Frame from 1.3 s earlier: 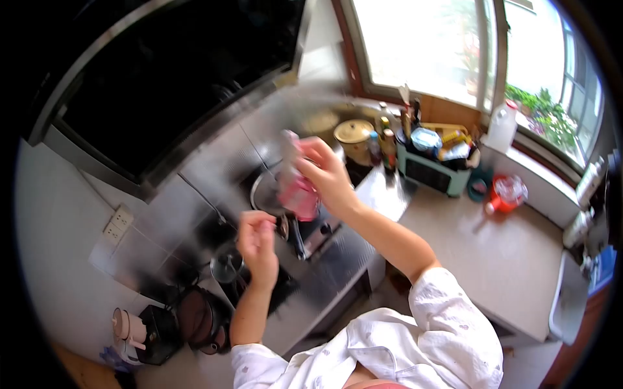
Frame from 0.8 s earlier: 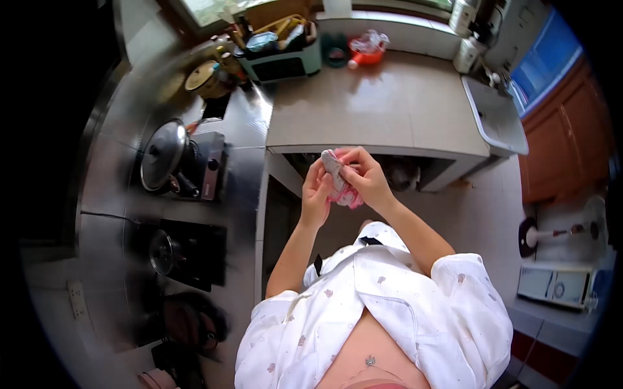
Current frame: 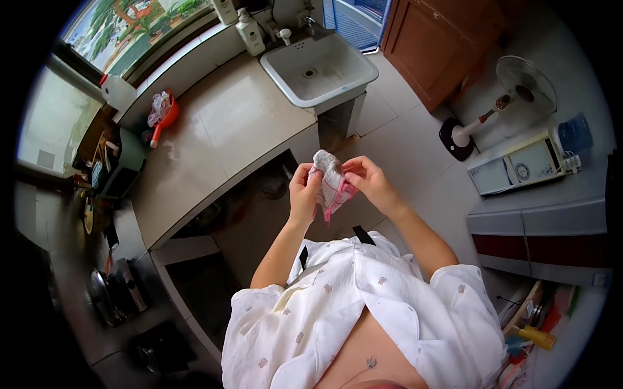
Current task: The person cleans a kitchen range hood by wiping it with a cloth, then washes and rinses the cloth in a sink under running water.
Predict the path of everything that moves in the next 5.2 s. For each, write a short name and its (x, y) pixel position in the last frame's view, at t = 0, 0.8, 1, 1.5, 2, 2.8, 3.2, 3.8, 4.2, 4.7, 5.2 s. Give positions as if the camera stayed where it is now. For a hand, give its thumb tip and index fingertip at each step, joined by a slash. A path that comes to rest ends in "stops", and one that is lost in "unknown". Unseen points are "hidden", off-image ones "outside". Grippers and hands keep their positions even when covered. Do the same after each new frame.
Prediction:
pink and white cloth: (331, 184) (309, 76) (314, 67) (321, 60) (317, 50) (321, 48) (328, 50) (314, 52) (317, 55) (323, 44) (317, 49)
left hand: (317, 172)/(318, 169) (298, 56)/(304, 67) (307, 50)/(306, 58) (309, 51)/(311, 54) (306, 46)/(305, 48) (311, 45)/(315, 49) (309, 41)/(311, 43) (308, 52)/(304, 51) (307, 52)/(309, 53) (318, 41)/(317, 43) (309, 49)/(308, 53)
right hand: (344, 176)/(340, 168) (347, 75)/(343, 76) (349, 68)/(345, 69) (329, 23)/(327, 22) (312, 24)/(309, 18) (323, 43)/(322, 47) (326, 44)/(326, 48) (308, 46)/(307, 50) (310, 48)/(313, 51) (327, 41)/(324, 42) (315, 42)/(316, 44)

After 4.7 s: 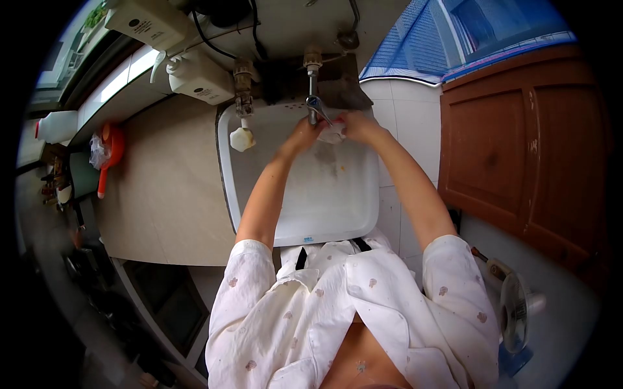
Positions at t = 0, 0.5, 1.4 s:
pink and white cloth: (331, 131) (316, 136) (330, 124)
left hand: (326, 125)/(324, 123) (304, 129)/(301, 129) (332, 132)/(327, 125)
right hand: (341, 131)/(339, 123) (318, 127)/(319, 126) (331, 118)/(327, 113)

